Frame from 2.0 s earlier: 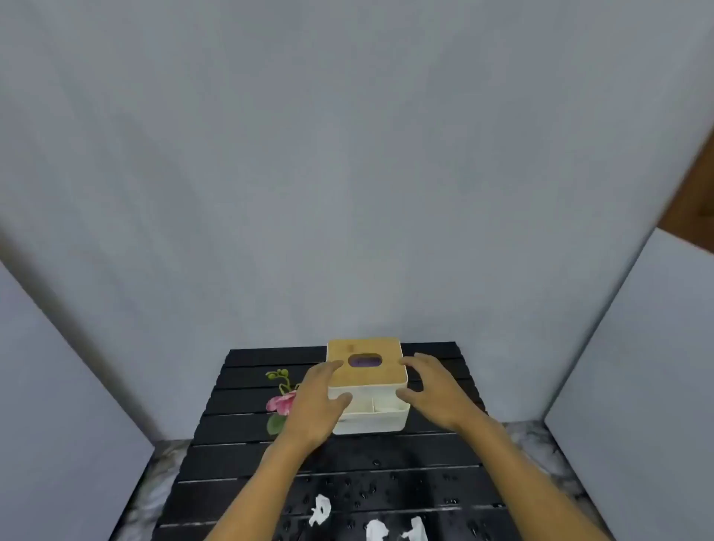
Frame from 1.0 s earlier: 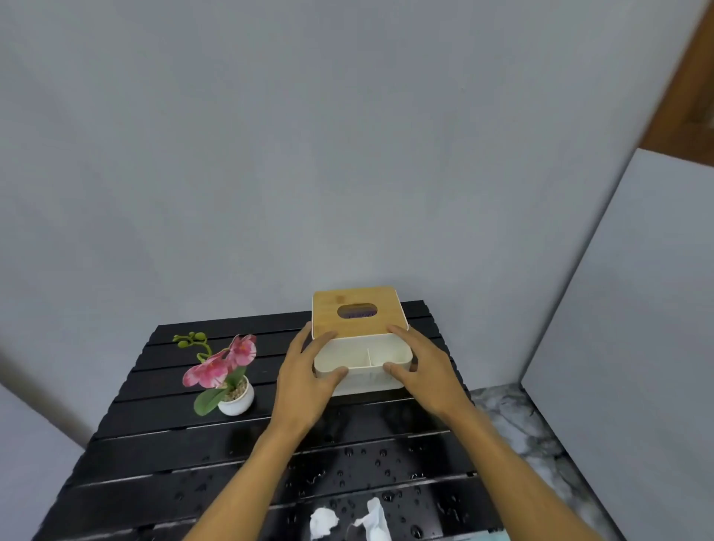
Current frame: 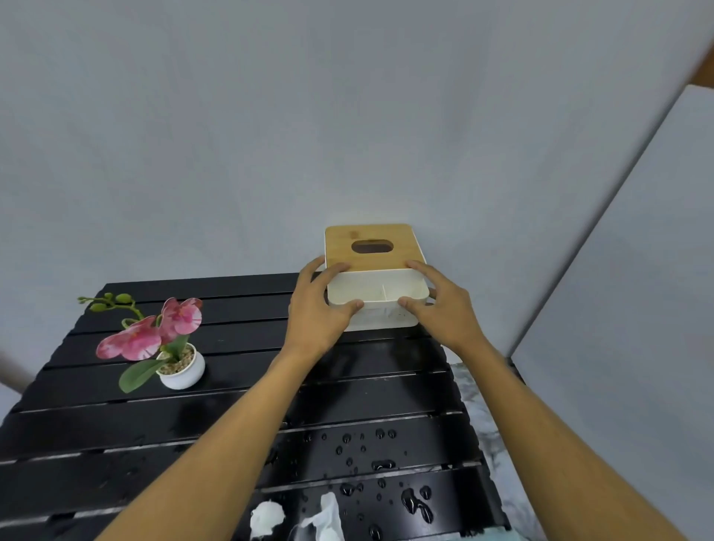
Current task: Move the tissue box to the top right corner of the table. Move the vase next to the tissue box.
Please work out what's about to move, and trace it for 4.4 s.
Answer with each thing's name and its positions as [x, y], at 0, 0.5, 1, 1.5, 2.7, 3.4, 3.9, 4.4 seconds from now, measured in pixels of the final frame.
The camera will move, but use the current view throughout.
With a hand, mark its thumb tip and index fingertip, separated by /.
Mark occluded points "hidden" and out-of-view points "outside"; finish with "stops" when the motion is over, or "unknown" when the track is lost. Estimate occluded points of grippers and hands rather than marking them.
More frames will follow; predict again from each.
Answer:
small white vase with pink orchid: [165, 347] [165, 347] [165, 347] [171, 344] [292, 265] [296, 250] stops
left hand: [362, 299]/[349, 264] [326, 337]/[312, 299] [145, 433]/[145, 395] [102, 430]/[113, 383] [236, 326]/[232, 301] [234, 329]/[233, 304] [236, 329]/[234, 304] [201, 341]/[202, 310]
right hand: [401, 297]/[407, 262] [401, 304]/[420, 275] [213, 392]/[235, 357] [152, 380]/[164, 357] [285, 287]/[293, 275] [292, 271]/[298, 263] [283, 282]/[296, 263] [291, 353]/[297, 327]

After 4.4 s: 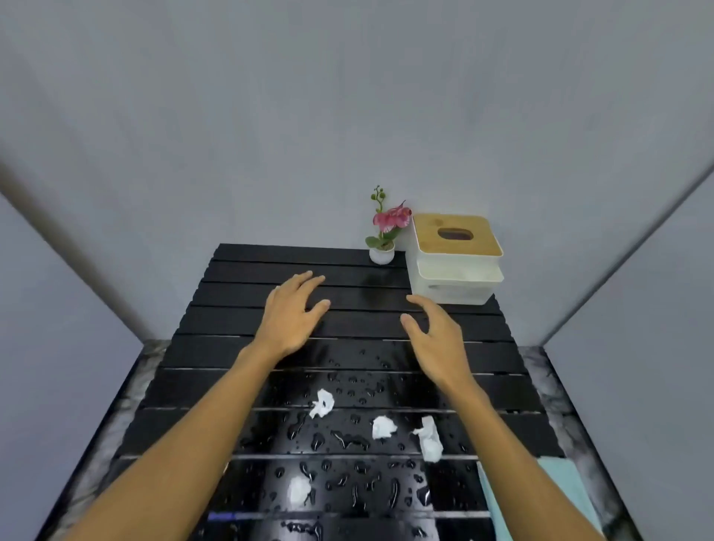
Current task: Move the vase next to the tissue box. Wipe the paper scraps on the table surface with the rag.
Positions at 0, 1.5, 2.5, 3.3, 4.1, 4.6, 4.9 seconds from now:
light blue rag: [541, 499] outside [516, 458] [463, 436] [475, 432] [499, 395] [452, 370]
long white paper scrap: [428, 438] [430, 451] [346, 481] stops
left hand: [325, 299]/[321, 275] [161, 536]/[167, 477] [176, 489]/[179, 438] [182, 485]/[185, 437] [175, 476]/[181, 430] [201, 427]/[205, 390] [202, 425]/[206, 388]
right hand: [406, 315]/[407, 295] outside/[460, 478] [492, 454]/[500, 413] [429, 427]/[436, 387] [473, 391]/[450, 372] [473, 385]/[483, 357] [427, 362]/[433, 334]

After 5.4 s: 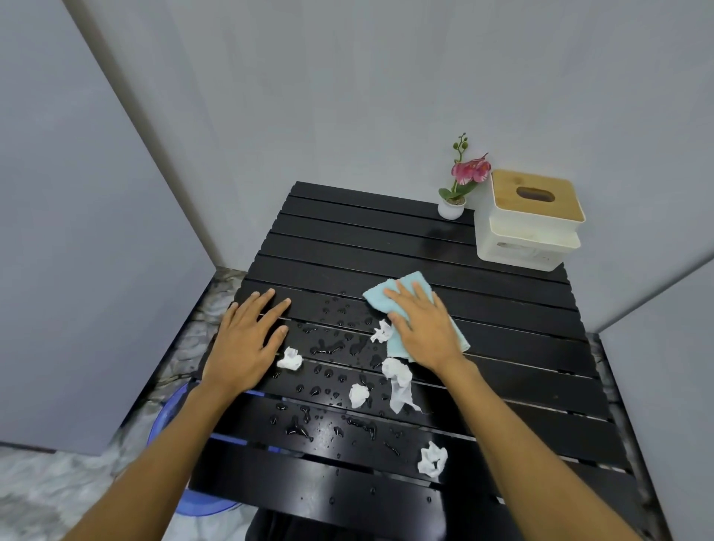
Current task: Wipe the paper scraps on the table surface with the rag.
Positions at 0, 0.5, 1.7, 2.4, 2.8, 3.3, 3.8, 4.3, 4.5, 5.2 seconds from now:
light blue rag: [414, 313] [485, 374] [407, 452] [408, 421] [442, 372] [399, 345] [317, 363] [394, 312] [383, 307] [315, 333]
twisted white paper scrap: [382, 331] [359, 340] [359, 340] [359, 340] [359, 340] [362, 338] [340, 345] [321, 352] stops
round white paper scrap: [358, 395] [358, 395] [357, 393] [312, 388] [312, 388] [312, 388] [307, 396] stops
small white paper scrap: [392, 367] [392, 367] [372, 372] [313, 358] [313, 358] [313, 358] [298, 368] [300, 369] [300, 369] hidden
long white paper scrap: [402, 392] [402, 392] [389, 376] [329, 363] [329, 363] [329, 363] [308, 377] [314, 376] [314, 376] hidden
curled white paper scrap: [432, 460] [432, 460] [370, 450] [339, 425] stops
left hand: [281, 325]/[286, 299] [273, 342]/[278, 311] [261, 387]/[267, 351] [256, 383]/[263, 346] [263, 350]/[266, 318] [265, 348]/[270, 318] [264, 351]/[269, 320] [262, 336]/[265, 306] [262, 336]/[266, 306] [258, 338]/[259, 309]
right hand: [394, 311]/[386, 288] [469, 337]/[452, 311] [381, 456]/[398, 404] [410, 401]/[428, 358] [418, 368]/[438, 334] [379, 344]/[389, 309] [317, 356]/[302, 333] [372, 310]/[382, 281] [361, 305]/[369, 276] [295, 334]/[277, 312]

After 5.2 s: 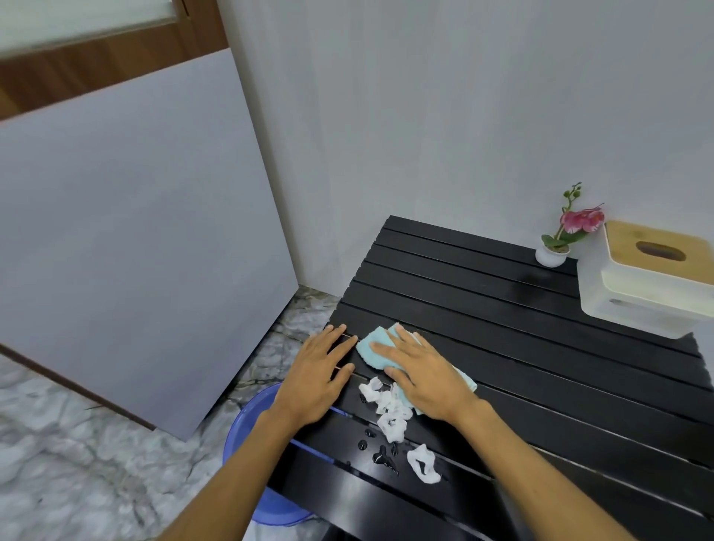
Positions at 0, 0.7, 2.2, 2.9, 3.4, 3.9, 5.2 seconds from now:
light blue rag: [407, 366] [486, 466] [412, 416] [351, 413] [260, 404] [370, 351] [367, 467]
crumpled white paper scrap: [370, 389] [370, 389] [365, 390] [325, 390] hidden hidden hidden
left hand: [353, 361]/[355, 333] [331, 410]/[335, 375] [327, 419]/[333, 384] [256, 414]/[264, 383] [194, 415]/[199, 383] [222, 401]/[228, 369] [294, 420]/[301, 385]
right hand: [388, 363]/[372, 339] [458, 471]/[463, 418] [400, 423]/[405, 378] [342, 418]/[340, 381] [260, 396]/[249, 365] [356, 360]/[359, 329] [344, 481]/[355, 426]

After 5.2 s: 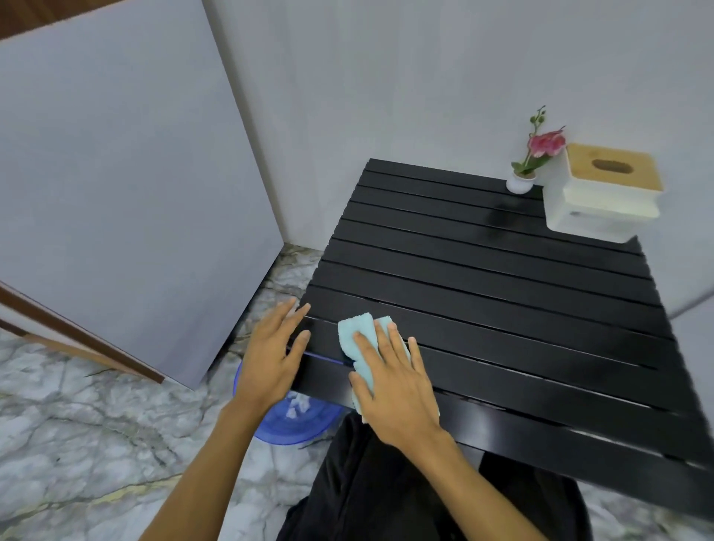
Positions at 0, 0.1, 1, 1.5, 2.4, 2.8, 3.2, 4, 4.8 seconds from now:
light blue rag: [374, 359] [385, 361] [495, 354] [446, 283] [362, 288] [398, 324] [463, 366] [604, 398] [619, 404]
left hand: [306, 330]/[307, 304] [318, 332]/[320, 306] [347, 325]/[350, 299] [347, 323]/[351, 297] [342, 325]/[348, 303] [345, 328]/[349, 305] [348, 330]/[347, 306] [370, 338]/[370, 313] [369, 335]/[369, 310]
right hand: [356, 371]/[360, 330] [369, 373]/[373, 332] [481, 354]/[501, 322] [431, 272]/[435, 246] [346, 282]/[340, 253] [385, 322]/[389, 291] [463, 374]/[470, 336] [612, 411]/[613, 373] [625, 410]/[629, 376]

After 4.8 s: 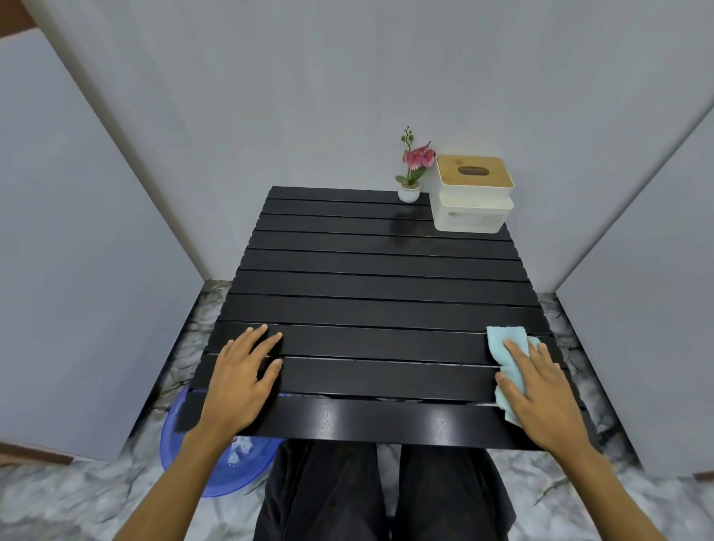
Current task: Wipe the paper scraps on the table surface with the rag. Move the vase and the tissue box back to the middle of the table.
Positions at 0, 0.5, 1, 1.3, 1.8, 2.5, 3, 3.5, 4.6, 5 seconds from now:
small white vase with pink orchid: [413, 171] [413, 171] [413, 171] [413, 171] [411, 171] [366, 199] [347, 219] [346, 219] stops
left hand: [277, 358]/[278, 334] [314, 285]/[315, 266] [342, 243]/[340, 227] [341, 241]/[341, 228] [342, 240]/[342, 227] [334, 259]/[334, 245] [325, 277]/[326, 260] [326, 277]/[326, 261] [443, 211]/[431, 180] [453, 203]/[448, 176]
right hand: [501, 374]/[505, 345] [445, 290]/[451, 273] [399, 212]/[416, 196] [399, 196]/[411, 185] [402, 188]/[411, 183] [360, 218]/[369, 207] [341, 238]/[352, 225] [338, 239]/[352, 227] [491, 211]/[509, 182] [494, 207]/[508, 182]

